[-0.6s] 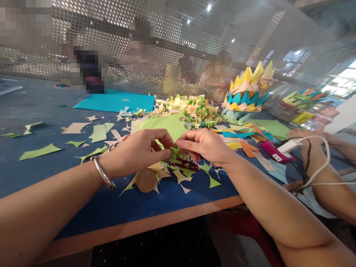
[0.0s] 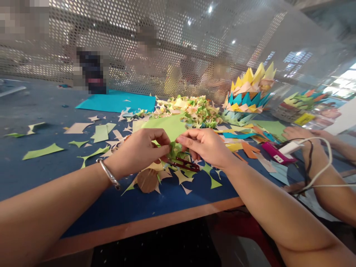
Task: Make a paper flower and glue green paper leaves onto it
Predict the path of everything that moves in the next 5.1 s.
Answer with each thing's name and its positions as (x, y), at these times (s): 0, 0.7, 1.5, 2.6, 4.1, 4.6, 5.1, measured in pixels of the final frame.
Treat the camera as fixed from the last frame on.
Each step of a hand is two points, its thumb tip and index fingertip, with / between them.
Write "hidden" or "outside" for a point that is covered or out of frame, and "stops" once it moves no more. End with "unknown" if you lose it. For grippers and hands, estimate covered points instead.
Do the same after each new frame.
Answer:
small green paper leaf: (173, 148) (174, 145) (174, 146) (173, 145) (175, 142) (177, 142) (174, 145)
left hand: (170, 150)/(167, 152) (174, 147)/(169, 149) (174, 143)/(172, 143) (175, 145)/(170, 142) (174, 141)/(168, 137) (173, 146)/(174, 145) (176, 141)/(174, 141)
right hand: (175, 143)/(180, 149) (174, 146)/(181, 150) (180, 146)/(185, 151) (173, 147)/(183, 144) (180, 139)/(184, 145) (189, 133)/(187, 139) (181, 142)/(176, 145)

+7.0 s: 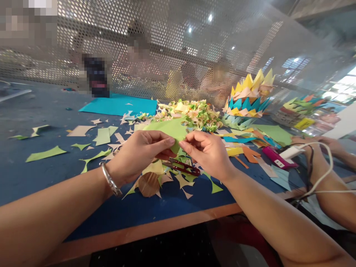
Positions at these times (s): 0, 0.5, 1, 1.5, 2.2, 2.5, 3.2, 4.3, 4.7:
small green paper leaf: (176, 146) (178, 141) (178, 141) (175, 139) (178, 141) (179, 141) (176, 141) (174, 145) (175, 147)
left hand: (177, 141)/(177, 150) (174, 141)/(174, 148) (178, 146)/(175, 151) (177, 142)/(173, 146) (179, 142)/(174, 146) (178, 142)/(173, 145) (180, 145)/(174, 144) (167, 145)/(173, 145) (165, 146)/(174, 144)
right hand: (178, 146)/(187, 151) (176, 145)/(187, 152) (177, 145)/(187, 152) (182, 139)/(182, 148) (181, 141)/(185, 150) (186, 135)/(186, 143) (182, 143)/(182, 147) (178, 147)/(180, 151) (178, 149)/(181, 154)

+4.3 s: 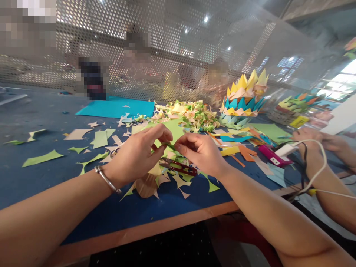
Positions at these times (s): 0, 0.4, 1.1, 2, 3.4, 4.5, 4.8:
small green paper leaf: (170, 146) (171, 148) (170, 148) (164, 137) (162, 137) (169, 149) (171, 151)
left hand: (163, 146)/(169, 146) (161, 147)/(170, 145) (167, 149)/(165, 142) (163, 135)/(157, 130) (158, 135)/(158, 134) (166, 143)/(172, 150) (167, 144)/(171, 152)
right hand: (174, 148)/(176, 152) (174, 149)/(178, 154) (177, 148)/(182, 154) (180, 135)/(188, 146) (176, 137)/(184, 146) (167, 145)/(181, 153) (168, 145)/(183, 155)

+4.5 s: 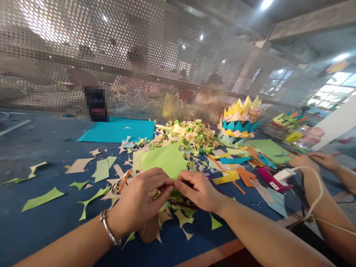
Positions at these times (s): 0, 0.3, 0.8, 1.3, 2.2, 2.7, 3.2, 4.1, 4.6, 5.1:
small green paper leaf: (174, 190) (175, 193) (176, 193) (174, 193) (174, 198) (171, 205) (172, 197) (168, 177) (163, 170) (167, 173)
left hand: (170, 185)/(176, 189) (172, 186)/(176, 193) (174, 186)/(175, 193) (175, 186)/(172, 197) (176, 189)/(170, 200) (177, 191)/(168, 203) (175, 183)/(170, 197) (167, 174)/(167, 167) (163, 166)/(158, 158) (166, 169)/(161, 162)
right hand: (172, 186)/(184, 193) (173, 187)/(187, 194) (173, 187)/(189, 194) (173, 189)/(189, 196) (173, 188)/(186, 199) (177, 180)/(185, 194) (174, 187)/(175, 187) (186, 177)/(192, 185) (188, 187)/(192, 195) (208, 191)/(207, 193)

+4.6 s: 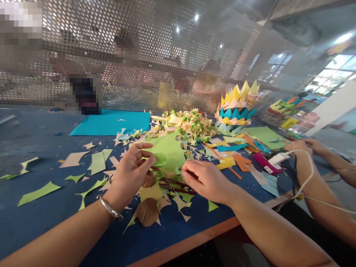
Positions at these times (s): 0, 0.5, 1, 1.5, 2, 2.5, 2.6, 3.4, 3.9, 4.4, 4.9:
small green paper leaf: (159, 159) (162, 162) (163, 162) (164, 160) (166, 164) (166, 165) (167, 165) (165, 166) (165, 167) (167, 172) (167, 173)
blue hot glue gun: hidden (200, 170) (210, 175) (225, 169) (209, 168) (209, 160) (208, 159) (210, 160) (205, 165) (202, 169) (202, 171)
left hand: (159, 155)/(153, 148) (161, 158)/(156, 152) (161, 158)/(158, 153) (161, 158)/(156, 152) (163, 160)/(159, 155) (164, 164)/(161, 158) (163, 165)/(161, 159) (161, 164)/(160, 158) (161, 166)/(161, 160) (162, 170)/(162, 164) (162, 171)/(163, 165)
right hand: (184, 174)/(189, 181) (205, 177)/(204, 178) (215, 183)/(217, 179) (230, 174)/(224, 170) (224, 185)/(208, 181) (209, 180)/(207, 178) (208, 177)/(202, 173) (204, 174)/(202, 175) (198, 181)/(203, 188) (196, 183)/(199, 191) (196, 183)/(202, 194)

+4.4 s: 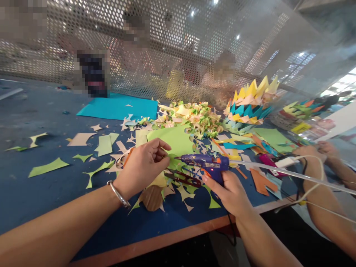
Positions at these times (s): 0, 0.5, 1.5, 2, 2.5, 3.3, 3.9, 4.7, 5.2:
small green paper leaf: (174, 161) (174, 162) (176, 162) (176, 161) (175, 155) (178, 159) (183, 156) stops
blue hot glue gun: (209, 163) (209, 164) (211, 164) (217, 157) (211, 157) hidden hidden hidden hidden
left hand: (170, 159)/(170, 153) (169, 160)/(170, 154) (169, 161)/(171, 162) (174, 160)/(171, 157) (174, 152)/(168, 155) (170, 155)/(174, 159) (182, 159)/(179, 155) (186, 157)/(181, 162) (186, 158)/(180, 162)
right hand: (202, 176)/(204, 184) (202, 176)/(207, 187) (205, 175)/(214, 190) (211, 168)/(220, 180) (215, 161)/(223, 169) (186, 161)/(190, 166) (185, 160)/(192, 164) (183, 159)/(187, 163) (180, 163)/(186, 164)

